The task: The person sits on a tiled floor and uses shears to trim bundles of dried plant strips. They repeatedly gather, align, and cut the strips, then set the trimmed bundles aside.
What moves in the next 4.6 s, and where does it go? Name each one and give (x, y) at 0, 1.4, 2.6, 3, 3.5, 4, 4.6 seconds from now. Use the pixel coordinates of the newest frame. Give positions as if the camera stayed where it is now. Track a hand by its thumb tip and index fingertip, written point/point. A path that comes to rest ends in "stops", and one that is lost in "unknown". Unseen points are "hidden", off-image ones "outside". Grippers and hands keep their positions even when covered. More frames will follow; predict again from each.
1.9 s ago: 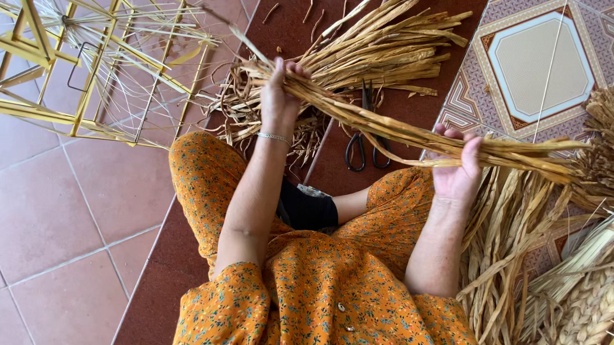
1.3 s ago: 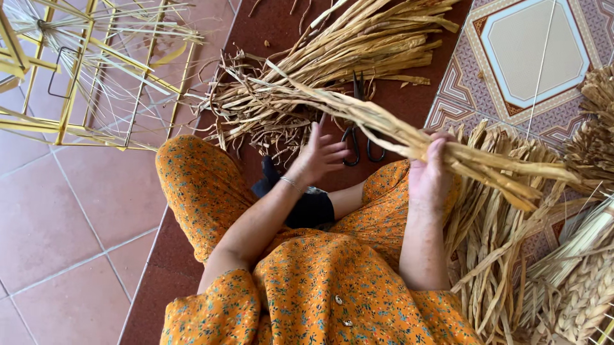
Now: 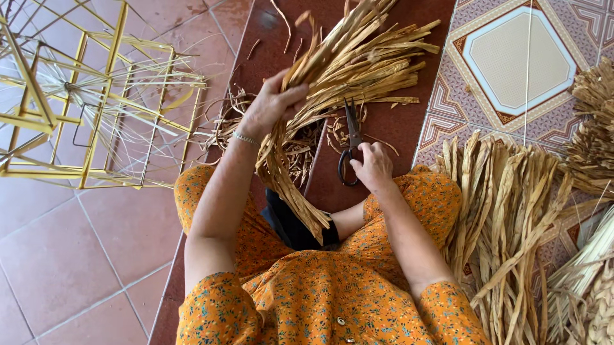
black-handled metal shears: (354, 142) (353, 155) (357, 139) (371, 144) (347, 167) (340, 165) (346, 159)
slim bundle of long dried plant strips: (276, 129) (285, 143) (288, 145) (279, 133) stops
left hand: (307, 89)/(310, 81) (312, 111)/(308, 92) (316, 127)/(315, 100) (298, 111)/(303, 104) (288, 110)/(292, 103) (297, 124)/(299, 103) (293, 117)/(294, 100)
right hand: (352, 163)/(362, 148) (347, 170)/(354, 140) (360, 148)/(349, 136) (377, 154)/(364, 136) (356, 182)/(345, 158) (332, 180)/(341, 150) (352, 173)/(342, 153)

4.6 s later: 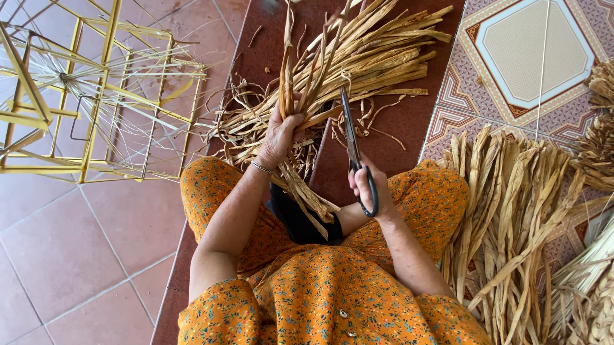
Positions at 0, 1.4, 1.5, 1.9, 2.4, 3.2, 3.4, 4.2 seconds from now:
black-handled metal shears: (355, 158) (361, 158) (362, 148) (374, 124) (386, 158) (367, 155) (387, 132) (390, 142)
slim bundle of long dried plant strips: (282, 134) (275, 136) (277, 135) (281, 137) (269, 134) stops
left hand: (301, 116)/(301, 99) (292, 108)/(296, 103) (294, 110)/(299, 105) (300, 118)/(305, 110) (281, 107)/(284, 106) (281, 108)/(282, 109) (279, 111)/(283, 110) (291, 114)/(295, 111)
right hand: (360, 172)/(351, 152) (373, 168)/(353, 149) (375, 158)/(352, 143) (377, 131)/(361, 120) (396, 167)/(367, 157) (372, 160)/(349, 155) (394, 142)/(374, 127) (380, 155)/(379, 138)

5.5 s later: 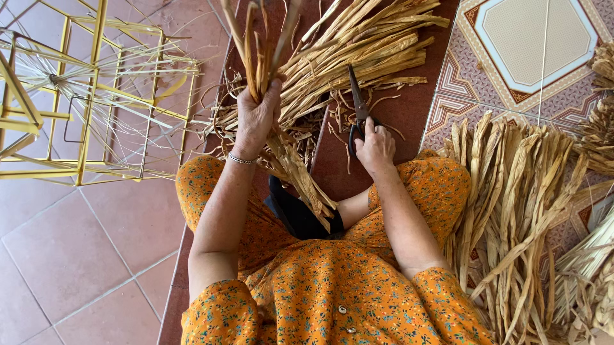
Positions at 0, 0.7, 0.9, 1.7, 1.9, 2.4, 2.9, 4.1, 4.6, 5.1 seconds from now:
black-handled metal shears: (362, 115) (380, 97) (380, 97) (380, 97) (380, 97) (380, 97) (380, 97) (362, 96) (390, 94) (470, 71)
slim bundle of long dried plant strips: (269, 125) (276, 95) (228, 67) (356, 82) (319, 48) (302, 54) (543, 166) hidden hidden hidden
large sheaf of dried plant strips: (324, 67) (324, 67) (324, 67) (324, 67) (324, 67) (324, 67) (324, 67) (324, 67) (308, 45) (315, 45)
left hand: (277, 83)/(285, 77) outside outside (340, 92)/(347, 79) (346, 29)/(343, 31) outside (572, 103)/(534, 102) (297, 94)/(299, 54) (315, 84)/(306, 72) (296, 90)/(306, 68)
right hand: (356, 143)/(371, 115) (295, 181)/(301, 175) (325, 158)/(327, 143) (368, 122)/(380, 92) (344, 150)/(387, 95) (394, 162)/(397, 144) (568, 300)/(571, 311) (370, 133)/(376, 108) (386, 113)/(390, 95) (458, 89)/(452, 71)

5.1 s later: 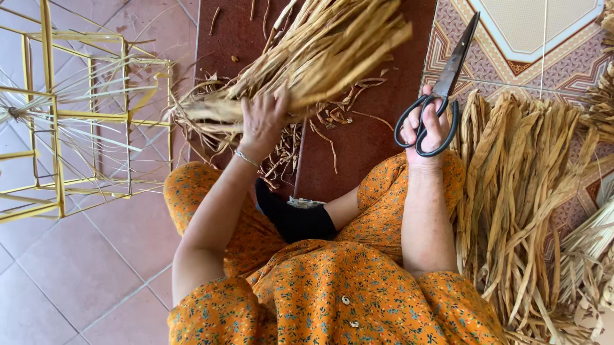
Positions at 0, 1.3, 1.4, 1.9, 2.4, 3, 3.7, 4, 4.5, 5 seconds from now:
black-handled metal shears: (441, 91) (396, 106) (378, 110) (363, 115) (366, 116) (343, 124) (342, 122) (360, 112) (379, 101) (447, 100)
small handful of dried plant strips: hidden hidden hidden (296, 110) (303, 111) (301, 98) (302, 109) (302, 109) (331, 123) (332, 105)
left hand: (278, 112)/(286, 91) (330, 100)/(327, 95) (322, 110)/(319, 105) (309, 125)/(309, 116) (316, 118)/(318, 120) (310, 110)/(310, 107) (317, 116)/(314, 119) (316, 117)/(314, 120) (329, 131)/(330, 130) (338, 115)/(331, 121)
right hand: (432, 107)/(425, 90) (408, 116)/(383, 98) (388, 122)/(365, 103) (369, 120)/(355, 109) (371, 120)/(352, 121) (351, 135)/(340, 117) (345, 130)/(338, 121) (362, 121)/(346, 115) (351, 118)/(369, 96) (421, 99)/(432, 89)

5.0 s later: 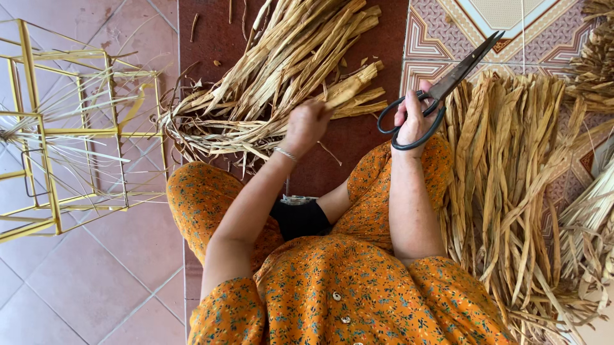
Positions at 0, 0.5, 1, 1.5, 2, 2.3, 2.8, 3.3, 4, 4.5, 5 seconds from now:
black-handled metal shears: (436, 93) (412, 100) (347, 118) (342, 124) (433, 102) (418, 101) (354, 120) (350, 121) (427, 101) (371, 114) (353, 119)
small handful of dried plant strips: (324, 102) (335, 96) (303, 100) (306, 102) (331, 97) (328, 104) (307, 96) (308, 97) (342, 105) (314, 91) (310, 98)
left hand: (330, 111)/(324, 117) (333, 105)/(331, 106) (314, 106)/(316, 110) (316, 109)/(318, 108) (335, 107)/(330, 105) (337, 113)/(332, 111) (320, 100)/(321, 104) (322, 104)/(322, 105) (348, 117)/(339, 108) (324, 100)/(327, 96) (323, 108)/(324, 102)
right hand: (411, 92)/(423, 81) (397, 101)/(400, 92) (355, 126)/(338, 118) (345, 130)/(334, 132) (443, 108)/(412, 98) (427, 108)/(401, 100) (358, 128)/(351, 119) (353, 128)/(348, 123) (445, 105)/(410, 96) (379, 116)/(362, 110) (356, 126)/(351, 115)

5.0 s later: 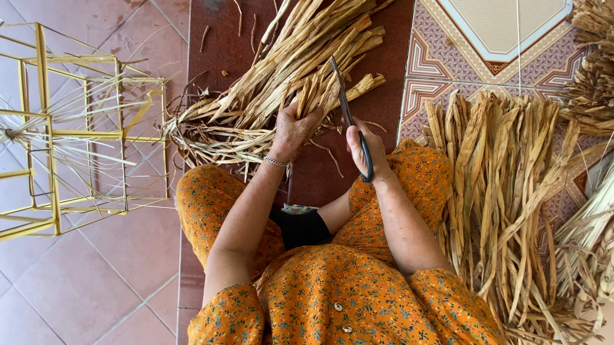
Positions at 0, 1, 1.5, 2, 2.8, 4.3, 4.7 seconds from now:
black-handled metal shears: (349, 121) (339, 127) (405, 104) (375, 108) (342, 125) (388, 104) (354, 110)
small handful of dried plant strips: (307, 102) (304, 97) (325, 89) (322, 86) (301, 98) (329, 80) (303, 95)
left hand: (320, 112)/(321, 105) (316, 105)/(317, 104) (334, 99)/(323, 93) (328, 93)/(330, 94) (315, 103)/(318, 102) (333, 92)/(330, 95) (315, 109)/(318, 111)
right hand: (352, 128)/(347, 117) (345, 133)/(337, 137) (421, 105)/(389, 103) (381, 112)/(364, 108) (342, 132)/(342, 128) (397, 105)/(373, 105) (358, 115)/(347, 111)

